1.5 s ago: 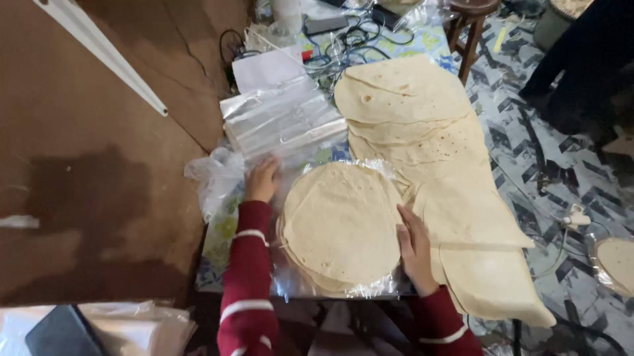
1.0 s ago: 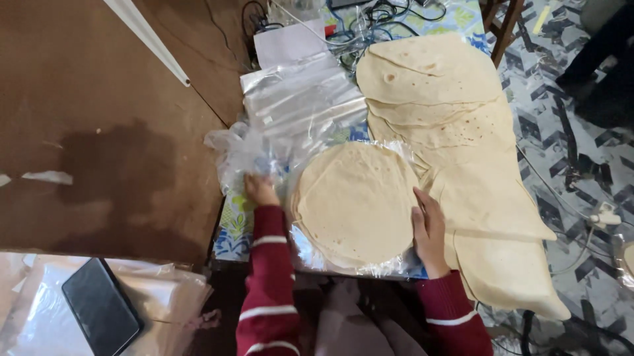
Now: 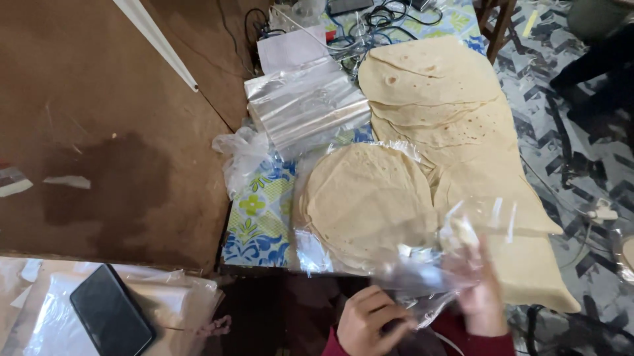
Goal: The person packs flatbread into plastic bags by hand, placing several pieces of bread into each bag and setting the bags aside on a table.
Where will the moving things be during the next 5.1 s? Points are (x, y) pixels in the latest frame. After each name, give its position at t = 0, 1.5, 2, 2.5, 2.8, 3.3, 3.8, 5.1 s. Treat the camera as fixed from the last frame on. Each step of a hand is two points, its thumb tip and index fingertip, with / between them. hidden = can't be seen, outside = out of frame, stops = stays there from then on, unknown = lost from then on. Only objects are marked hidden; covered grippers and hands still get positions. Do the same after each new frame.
clear plastic sheet: (446, 259) hidden (516, 247) (432, 346) (367, 212) (366, 206) (370, 197) (369, 203)
clear plastic sheet: hidden (244, 218) (261, 188) (268, 191) stops
left hand: (410, 325)/(405, 314) (219, 209)/(196, 202) (296, 136)/(296, 131) (385, 312)/(405, 290) (315, 162)/(322, 164) (308, 146)/(284, 138) (315, 205)/(295, 176) (360, 191)/(348, 164)

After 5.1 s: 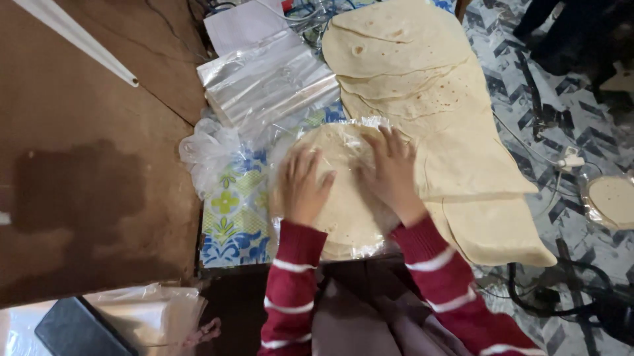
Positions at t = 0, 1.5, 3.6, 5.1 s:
clear plastic sheet: (342, 188) (368, 184) (368, 184) hidden
round flatbread with brown spots: hidden (546, 245) (360, 294) (339, 177)
left hand: (332, 175)/(315, 148) (333, 232)/(336, 213) (313, 355)/(305, 343) (304, 197)/(304, 197)
right hand: (360, 168)/(368, 136) (572, 223)/(555, 203) (453, 278)/(406, 236) (411, 164)/(411, 151)

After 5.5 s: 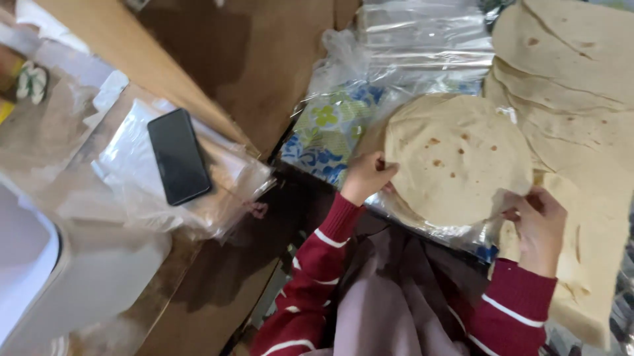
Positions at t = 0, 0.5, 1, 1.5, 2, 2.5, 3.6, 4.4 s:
clear plastic sheet: (327, 109) (327, 109) (327, 109) (327, 109) (339, 134) (445, 233) (449, 179) (460, 193)
round flatbread with brown spots: (458, 158) (467, 180) (471, 184) (472, 189) (477, 184) stops
left hand: (399, 166)/(391, 169) (418, 132)/(409, 129) (455, 116)/(452, 112) (464, 194)/(467, 147) (363, 122)/(362, 111) (444, 233)/(413, 172) (422, 108)/(408, 89) (380, 197)/(369, 160)
right hand: (519, 194)/(522, 189) (526, 206)/(532, 204) (524, 209)/(548, 202) (452, 226)/(486, 198) (466, 232)/(488, 204) (449, 256)/(453, 233) (552, 185)/(530, 190) (526, 258)/(559, 228)

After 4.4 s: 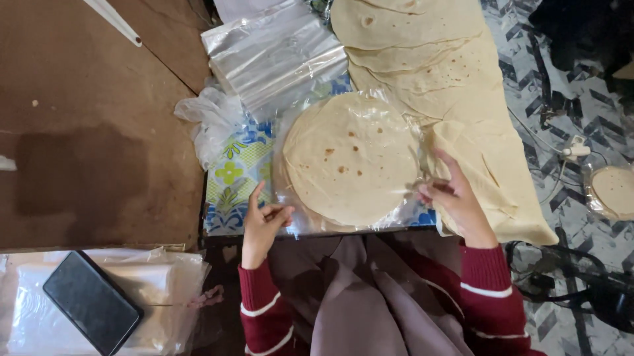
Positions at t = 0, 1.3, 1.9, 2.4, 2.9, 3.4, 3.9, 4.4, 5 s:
round pale flatbread: (475, 170) (475, 170) (508, 177) (366, 246) (383, 223) (363, 181) (347, 164) stops
left hand: (289, 211)/(263, 183) (326, 149)/(287, 121) (279, 154)/(265, 139) (381, 249)/(376, 224) (366, 258)/(348, 185) (309, 167)/(303, 155) (295, 166)/(285, 173) (304, 184)/(285, 174) (353, 195)/(327, 165)
right hand: (424, 189)/(432, 150) (365, 134)/(386, 108) (540, 183)/(529, 172) (399, 255)/(378, 227) (435, 223)/(415, 236) (414, 134)/(404, 135) (399, 143)/(404, 122) (396, 149)/(415, 121) (342, 171)/(333, 146)

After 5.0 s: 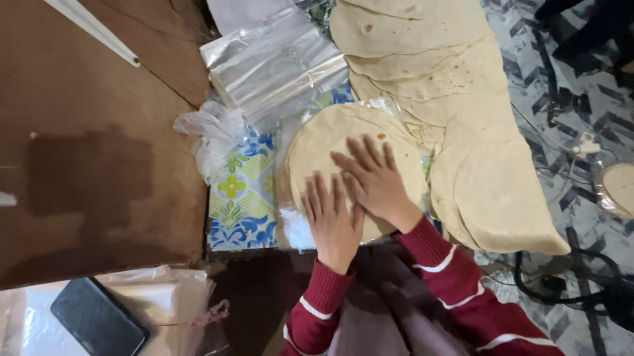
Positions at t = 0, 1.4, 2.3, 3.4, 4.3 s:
clear plastic sheet: hidden (325, 122) (342, 201) (409, 223) (471, 197)
left hand: (358, 205)/(331, 175) (269, 106)/(288, 118) (279, 199)/(288, 200) (409, 283)/(368, 231) (258, 135)/(255, 140)
right hand: (346, 181)/(337, 155) (346, 167)/(344, 145) (402, 170)/(393, 170) (385, 227)/(388, 228) (442, 206)/(428, 182)

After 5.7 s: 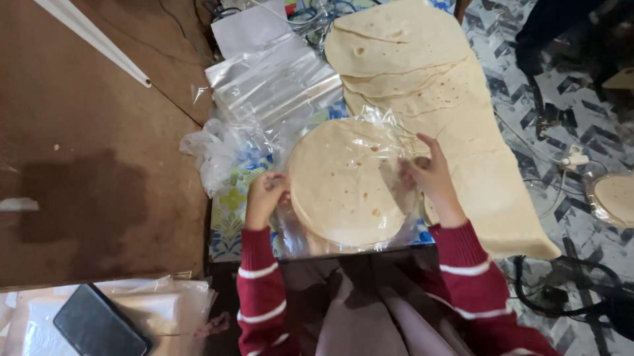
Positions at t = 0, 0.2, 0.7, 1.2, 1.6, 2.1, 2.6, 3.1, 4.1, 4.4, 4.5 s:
left hand: (286, 178)/(285, 179) (291, 211)/(290, 209) (296, 220)/(289, 217) (293, 223)/(269, 209) (365, 200)/(342, 166) (367, 203)/(339, 167) (364, 203)/(338, 168) (370, 204)/(343, 168) (461, 228)/(451, 203) (453, 236)/(453, 210) (458, 236)/(454, 208)
right hand: (406, 163)/(417, 137) (411, 193)/(424, 157) (412, 201)/(420, 165) (412, 204)/(421, 167) (387, 186)/(395, 160) (442, 200)/(472, 181) (445, 198)/(464, 186) (443, 212)/(470, 190) (484, 210)/(484, 203) (466, 212)/(479, 195) (498, 214)/(499, 206)

